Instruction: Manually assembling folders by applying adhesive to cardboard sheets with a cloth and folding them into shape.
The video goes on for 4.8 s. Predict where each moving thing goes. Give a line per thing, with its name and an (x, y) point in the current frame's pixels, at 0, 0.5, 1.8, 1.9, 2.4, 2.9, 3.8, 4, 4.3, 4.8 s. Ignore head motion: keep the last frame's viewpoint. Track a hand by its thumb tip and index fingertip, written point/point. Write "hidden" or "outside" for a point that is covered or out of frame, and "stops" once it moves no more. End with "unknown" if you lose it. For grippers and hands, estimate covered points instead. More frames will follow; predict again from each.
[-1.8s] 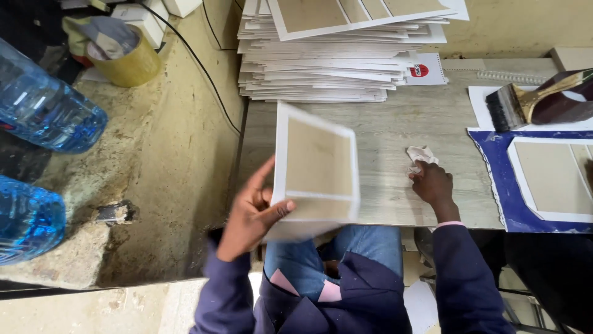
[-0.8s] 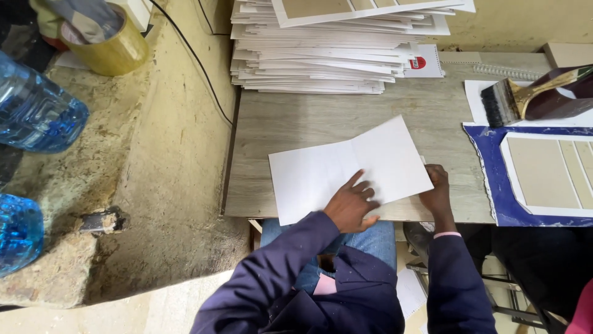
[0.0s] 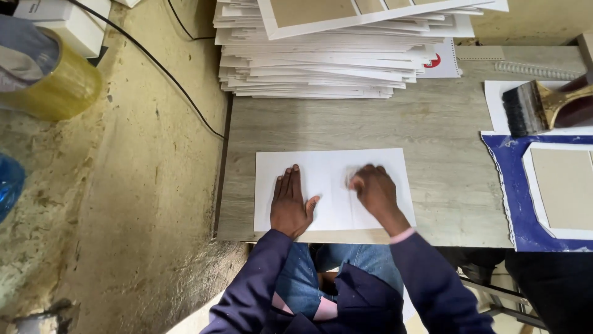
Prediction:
white paper-covered cardboard folder: (334, 189) (327, 179) (328, 181) (329, 180) (331, 179) (329, 178) (313, 197) stops
crumpled white cloth: (354, 179) (341, 196) (324, 189) (368, 156) (351, 165) (364, 151) (384, 139) (403, 162) (378, 170) (359, 164)
left hand: (319, 194)/(296, 168) (316, 185)/(295, 167) (305, 185)/(292, 167) (306, 186)/(293, 168) (306, 185)/(293, 166) (303, 186)/(294, 167) (286, 202)/(279, 184) stops
right hand: (354, 183)/(354, 187) (344, 207)/(342, 210) (331, 198)/(336, 199) (365, 168)/(369, 170) (359, 177)/(358, 177) (365, 171)/(365, 168) (383, 148)/(388, 149) (405, 171)/(406, 170) (385, 180)/(386, 166) (359, 177)/(362, 175)

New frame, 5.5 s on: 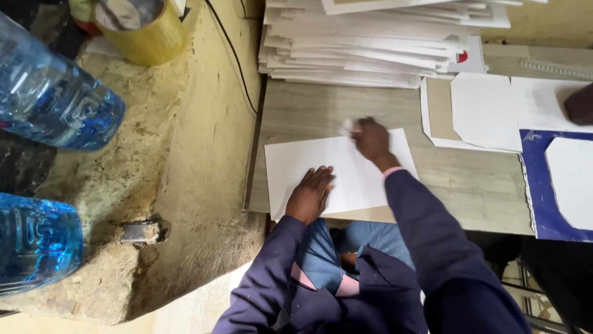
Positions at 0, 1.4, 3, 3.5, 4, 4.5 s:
white paper-covered cardboard folder: (339, 173) (341, 180) hidden outside outside outside
crumpled white cloth: (349, 128) (285, 254) (287, 183) stops
left hand: (332, 190)/(335, 179) (291, 260)/(291, 252) (290, 182)/(285, 178) stops
right hand: (351, 139)/(356, 138) (306, 232)/(307, 243) unknown

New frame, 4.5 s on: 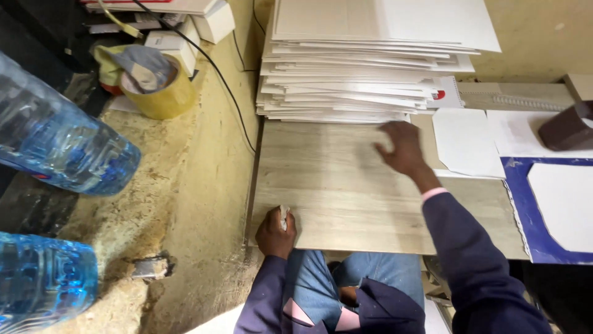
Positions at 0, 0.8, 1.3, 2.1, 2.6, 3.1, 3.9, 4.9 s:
crumpled white cloth: (283, 217) (275, 212) (345, 161) (349, 156) stops
white folder cover with cardboard panels: (459, 142) (453, 157) (425, 229) (378, 254) (373, 247) (362, 234) (358, 226) (355, 229)
left hand: (287, 211)/(284, 211) (294, 207)/(290, 210) (369, 183)/(357, 173) (339, 259)/(341, 236) (293, 234)/(288, 201) (285, 193)/(284, 183) (344, 196)/(339, 183) (336, 203)/(336, 191)
right hand: (377, 144)/(383, 127) (472, 173)/(475, 186) (457, 242)/(449, 236) (416, 248)/(401, 231) (467, 202)/(415, 199) (412, 192)/(408, 188) (351, 203)/(362, 183) (355, 202)/(371, 191)

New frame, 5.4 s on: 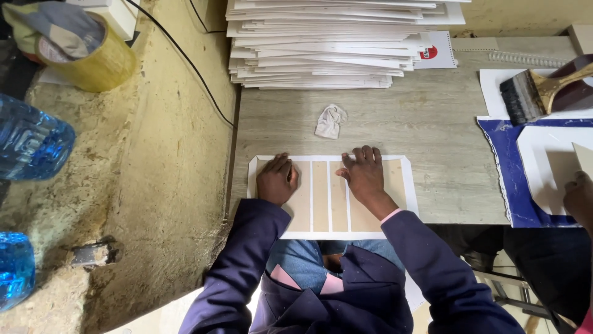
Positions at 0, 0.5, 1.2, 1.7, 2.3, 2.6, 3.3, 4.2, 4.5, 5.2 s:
crumpled white cloth: (330, 122) (327, 124) (363, 155) (377, 146) (380, 156) (311, 146) (279, 128) stops
white folder cover with cardboard panels: (331, 197) (331, 198) (330, 197) (331, 199) (330, 198) (329, 196) (332, 226) (354, 228) (364, 226) (333, 180)
left hand: (292, 167)/(292, 160) (292, 166)/(292, 152) (289, 167)/(291, 158) (288, 169)/(290, 162) (286, 170)/(288, 160) (289, 170)/(289, 163) (287, 239)/(284, 235) (323, 189)/(318, 204) (339, 240)/(334, 208) (278, 150)/(272, 143)
right hand: (338, 170)/(344, 157) (327, 137)/(323, 124) (359, 159)/(362, 154) (367, 156)/(369, 152) (372, 166)/(374, 162) (306, 157)/(303, 147) (331, 170)/(332, 171) (313, 200)/(306, 172) (375, 185)/(371, 178) (367, 150)/(380, 134)

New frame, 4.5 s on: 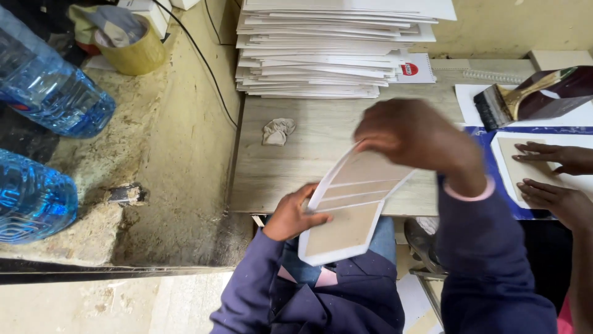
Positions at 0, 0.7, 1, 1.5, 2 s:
crumpled white cloth: (278, 131) (278, 131) (278, 131) (307, 103) (292, 102)
white folder cover with cardboard panels: (350, 195) (326, 178) stops
left hand: (330, 216)/(326, 188) (275, 150)/(270, 144) (315, 157)/(307, 144) (297, 123)/(300, 101) (311, 160)/(312, 154)
right hand: (356, 149)/(353, 144) (357, 151)/(368, 138) (320, 160)/(328, 143) (320, 162)/(325, 156) (328, 164)/(342, 146)

